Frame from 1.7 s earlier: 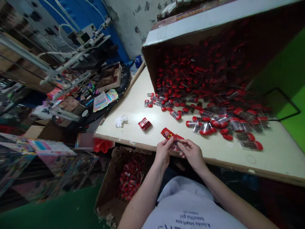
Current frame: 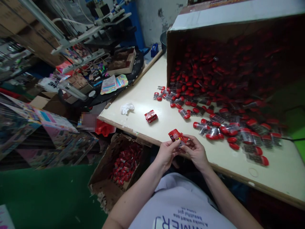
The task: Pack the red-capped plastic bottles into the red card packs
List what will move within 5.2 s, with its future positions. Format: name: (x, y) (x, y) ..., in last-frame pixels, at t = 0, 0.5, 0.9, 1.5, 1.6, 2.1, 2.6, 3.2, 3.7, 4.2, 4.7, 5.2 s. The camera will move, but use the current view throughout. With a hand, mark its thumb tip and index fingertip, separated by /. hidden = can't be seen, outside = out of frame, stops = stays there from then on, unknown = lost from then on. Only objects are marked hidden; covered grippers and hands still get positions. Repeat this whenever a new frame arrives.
red card pack: (176, 137) (144, 142) hidden hidden hidden hidden hidden hidden hidden hidden hidden hidden
red card pack: hidden (177, 141) (177, 141) (179, 140) (178, 140) (172, 135) (178, 140) (174, 138) (171, 135) (171, 135) (172, 135) (174, 133)
red-capped plastic bottle: (198, 126) (199, 125) (199, 122) (193, 138) (191, 137) (186, 139) (190, 133) (191, 134) (185, 145) (186, 144) (185, 144) (183, 144)
left hand: (179, 140)/(183, 142) (147, 146)/(148, 146) (138, 149)/(137, 148) (175, 139)/(176, 140) (174, 139)/(176, 138) (172, 134)/(171, 137) (178, 139)/(176, 142) (177, 136)/(175, 138) (173, 131)/(172, 134) (173, 133)/(173, 134) (178, 136)/(179, 136) (179, 137)/(180, 138)
right hand: (182, 145)/(184, 136) (196, 127)/(196, 123) (197, 126)/(199, 120) (190, 139)/(192, 138) (188, 138)/(190, 137) (183, 140)/(186, 138) (186, 136)/(187, 135) (191, 135)/(189, 136) (183, 145)/(182, 144) (184, 144)/(182, 143) (183, 143)/(182, 142) (182, 144)/(180, 141)

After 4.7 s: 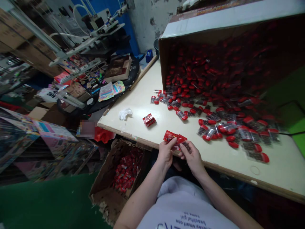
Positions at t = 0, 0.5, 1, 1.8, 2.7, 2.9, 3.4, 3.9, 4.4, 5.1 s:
red card pack: (170, 138) (172, 136) (171, 136) (169, 136) (168, 139) (168, 139) (172, 142) (144, 146) hidden hidden
red-capped plastic bottle: (184, 146) (183, 146) (182, 146) (180, 145) (176, 145) (174, 146) (178, 147) hidden hidden hidden
red-capped plastic bottle: (182, 115) (182, 115) (182, 115) (182, 115) (182, 115) (182, 115) (182, 115) (182, 115) (180, 113) (199, 145)
left hand: (176, 138)/(177, 139) (177, 139)/(178, 140) (177, 140)/(178, 142) (175, 141)/(177, 144) (173, 142)/(176, 144) (172, 139)/(175, 142) (177, 145)/(179, 147) (149, 148)/(150, 149) (164, 143)/(162, 142) (176, 142)/(176, 140)
right hand: (181, 145)/(180, 144) (180, 146)/(178, 143) (178, 146)/(176, 145) (176, 145)/(180, 142) (177, 148)/(179, 145) (178, 153)/(180, 142) (180, 152)/(180, 139) (185, 135)/(184, 130) (180, 116)/(180, 110) (204, 145)/(203, 140)

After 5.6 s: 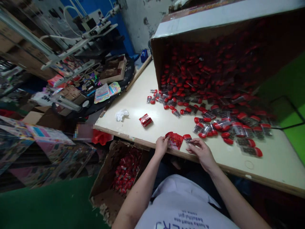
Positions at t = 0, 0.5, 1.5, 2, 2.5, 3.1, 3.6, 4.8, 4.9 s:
red-capped plastic bottle: (189, 140) (180, 143) (178, 145) (181, 152) (180, 151) (180, 150) (180, 149) (180, 150) (178, 147)
left hand: (168, 137)/(170, 142) (165, 137)/(168, 139) (169, 134)/(171, 137) (165, 133)/(166, 135) (166, 134)/(167, 136) (168, 135)/(168, 136) (173, 136)/(174, 138) (173, 139)/(175, 141) (173, 139)/(176, 141)
right hand: (191, 145)/(192, 143) (178, 146)/(178, 144) (177, 147)/(179, 143) (178, 154)/(178, 150) (179, 152)/(178, 148) (179, 151)/(178, 148) stops

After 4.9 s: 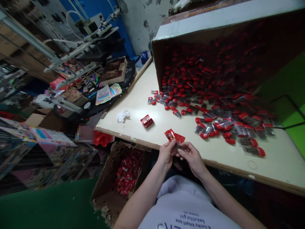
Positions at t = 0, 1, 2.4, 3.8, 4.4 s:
red-capped plastic bottle: (200, 129) (200, 129) (198, 129) (190, 142) (188, 144)
left hand: (175, 140)/(178, 142) (179, 143)/(182, 146) (171, 139)/(169, 142) stops
right hand: (180, 150)/(181, 147) (181, 152)/(184, 142) (194, 130)/(199, 126) (188, 143)/(189, 139) (186, 146)/(185, 141)

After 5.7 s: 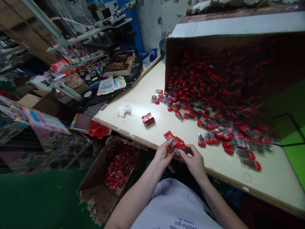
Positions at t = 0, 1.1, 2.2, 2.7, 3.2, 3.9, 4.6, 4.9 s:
red card pack: (170, 139) (173, 139) (173, 138) (175, 135) (178, 134) (177, 135) stops
red-capped plastic bottle: (181, 147) (181, 153) (180, 152) (181, 149) (183, 149) (182, 149) (183, 147) (182, 147)
left hand: (172, 139)/(173, 140) (179, 145)/(182, 145) (180, 144)/(180, 144) (180, 142)/(180, 141) (183, 140)/(182, 140) (184, 140)/(186, 141) (180, 138)/(180, 140) (178, 139)/(181, 142)
right hand: (180, 151)/(182, 148) (180, 150)/(177, 150) (179, 150)/(178, 147) (179, 149)/(177, 145) (182, 148)/(181, 145) stops

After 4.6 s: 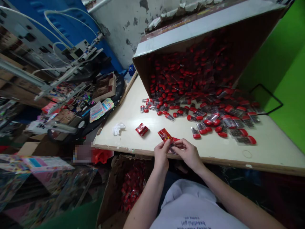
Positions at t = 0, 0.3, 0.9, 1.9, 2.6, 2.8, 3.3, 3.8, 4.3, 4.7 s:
red card pack: (165, 135) (164, 136) (164, 136) (166, 142) hidden hidden hidden hidden hidden hidden
red card pack: hidden hidden hidden hidden (172, 148) (172, 148) (173, 147) (169, 148) (165, 145) (170, 145)
red-capped plastic bottle: (196, 133) (196, 133) (196, 133) (196, 133) (195, 134) (193, 134) (182, 139) (180, 147) (180, 139) (179, 137)
left hand: (169, 140)/(171, 141) (167, 141)/(172, 143) (166, 140)/(171, 143) (171, 147)/(174, 148) (128, 173)/(124, 172) (164, 147)/(163, 148) (173, 145)/(172, 147) (166, 145)/(169, 145) (164, 140)/(165, 143) (172, 144)/(172, 146)
right hand: (173, 147)/(175, 145) (172, 148)/(174, 146) (173, 151)/(175, 143) (174, 149)/(171, 139) (196, 133)/(190, 132) (195, 131)/(192, 132) (181, 145)/(184, 138) (177, 147)/(180, 145) (180, 145)/(183, 140) (180, 139)/(177, 140)

